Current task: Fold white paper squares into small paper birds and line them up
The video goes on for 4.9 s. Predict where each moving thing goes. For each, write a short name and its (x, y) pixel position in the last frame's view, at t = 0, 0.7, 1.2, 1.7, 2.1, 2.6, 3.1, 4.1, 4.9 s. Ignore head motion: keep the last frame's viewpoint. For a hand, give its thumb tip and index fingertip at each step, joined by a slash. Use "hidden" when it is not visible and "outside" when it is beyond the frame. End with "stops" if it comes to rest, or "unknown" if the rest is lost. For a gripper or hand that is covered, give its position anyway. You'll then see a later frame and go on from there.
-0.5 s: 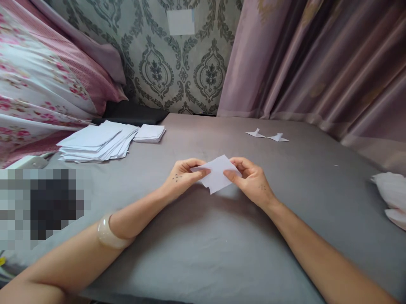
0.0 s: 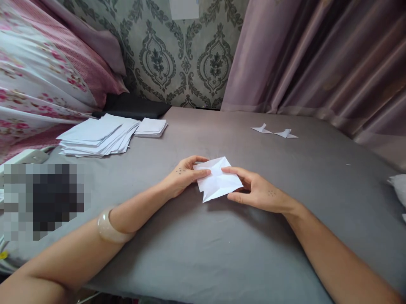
white origami paper square: (218, 179) (217, 179) (221, 177) (220, 177) (218, 177) (219, 177) (219, 175) (219, 173) (227, 168)
left hand: (213, 171)/(209, 162) (211, 172)/(212, 177) (213, 181)/(213, 182) (210, 172)/(206, 179) (209, 173)/(202, 179) (211, 178)/(214, 179) (232, 219)/(225, 189) (225, 198)/(208, 187) (221, 172)/(217, 176)
right hand: (229, 192)/(221, 172) (233, 184)/(223, 185) (231, 183)/(226, 186) (231, 178)/(233, 189) (230, 177)/(238, 185) (234, 179)/(235, 181) (238, 176)/(234, 175) (232, 193)/(233, 198) (242, 168)/(238, 169)

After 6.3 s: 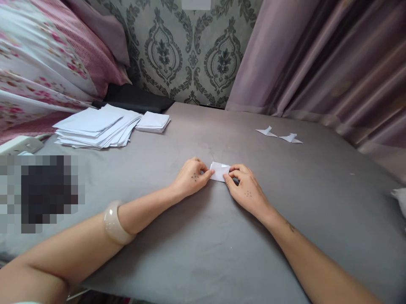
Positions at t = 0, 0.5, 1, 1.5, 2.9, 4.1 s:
left hand: (214, 171)/(208, 179) (212, 173)/(207, 176) (216, 182)/(214, 181) (209, 183)/(207, 184) (215, 181)/(213, 183) (212, 177)/(208, 178)
right hand: (226, 174)/(226, 182) (225, 175)/(228, 181) (227, 184)/(215, 180) (232, 187)/(220, 184) (226, 181)/(225, 184) (226, 178)/(231, 183)

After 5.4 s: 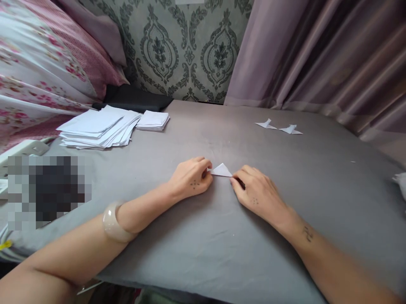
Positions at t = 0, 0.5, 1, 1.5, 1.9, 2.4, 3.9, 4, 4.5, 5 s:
white origami paper square: (221, 171) (229, 167) (232, 172) (229, 174) (221, 162) (218, 162) stops
left hand: (209, 174)/(210, 172) (215, 171)/(220, 172) (214, 174)/(223, 175) (222, 172)/(225, 170) (218, 156)/(216, 158) (219, 160)/(216, 158) (213, 157)/(206, 153) (212, 156)/(205, 153) (205, 163)/(205, 148) (210, 172)/(218, 173)
right hand: (234, 180)/(233, 182) (241, 160)/(235, 167) (237, 166)/(230, 170) (234, 166)/(230, 169) (231, 169)/(231, 164) (227, 169)/(223, 174) (231, 165)/(239, 151) (231, 166)/(236, 154) (236, 170)/(226, 169) (237, 174)/(224, 171)

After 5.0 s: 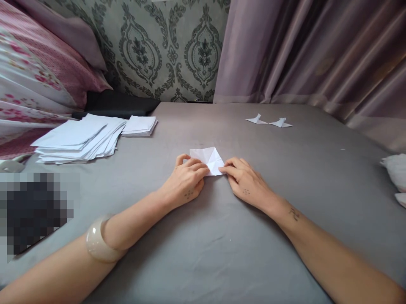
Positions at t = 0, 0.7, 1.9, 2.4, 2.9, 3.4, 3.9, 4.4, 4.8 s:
left hand: (203, 175)/(211, 175) (214, 168)/(210, 172) (213, 167)/(210, 168) (213, 167)/(210, 168) (213, 168)/(208, 170) (200, 168)/(207, 168) (211, 164)/(208, 152) (214, 173)/(217, 175) (216, 177)/(221, 176)
right hand: (231, 174)/(218, 172) (225, 173)/(222, 175) (226, 170)/(226, 174) (234, 172)/(221, 170) (231, 180)/(219, 178) (232, 180)/(215, 172) (229, 180)/(215, 175) (236, 180)/(221, 182) (247, 172)/(237, 176)

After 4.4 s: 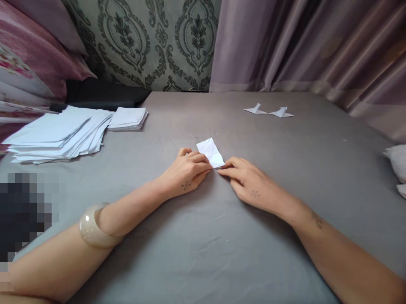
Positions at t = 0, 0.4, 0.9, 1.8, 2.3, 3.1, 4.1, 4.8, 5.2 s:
left hand: (210, 169)/(214, 171) (212, 174)/(218, 172) (220, 180)/(226, 170) (204, 161)/(211, 160) (211, 163)/(211, 161) (198, 160)/(213, 151) (211, 169)/(216, 171) (210, 172)/(221, 169) (203, 160)/(212, 159)
right hand: (233, 176)/(218, 178) (245, 166)/(235, 171) (242, 166)/(233, 171) (228, 161)/(221, 163) (226, 165)/(226, 170) (227, 170)/(214, 167) (238, 172)/(225, 172) (229, 164)/(226, 163) (237, 158)/(226, 160)

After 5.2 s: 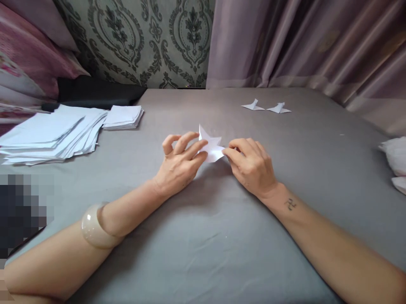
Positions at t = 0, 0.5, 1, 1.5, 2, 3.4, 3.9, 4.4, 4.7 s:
white origami paper square: (210, 146) (212, 158) (213, 156) (212, 156) (211, 156) (216, 157) (215, 156) (214, 156) (212, 149)
left hand: (201, 158)/(209, 157) (212, 172)/(207, 173) (213, 166)/(208, 171) (212, 164)/(207, 165) (198, 167)/(206, 165) (210, 171)/(219, 172) (209, 170)/(223, 170) (210, 167)/(213, 168) (205, 157)/(207, 146)
right hand: (234, 154)/(223, 157) (227, 170)/(227, 173) (225, 169)/(225, 172) (229, 167)/(222, 169) (228, 173)/(217, 174) (245, 170)/(236, 175) (243, 166)/(233, 168) (226, 167)/(228, 171) (232, 159)/(224, 163)

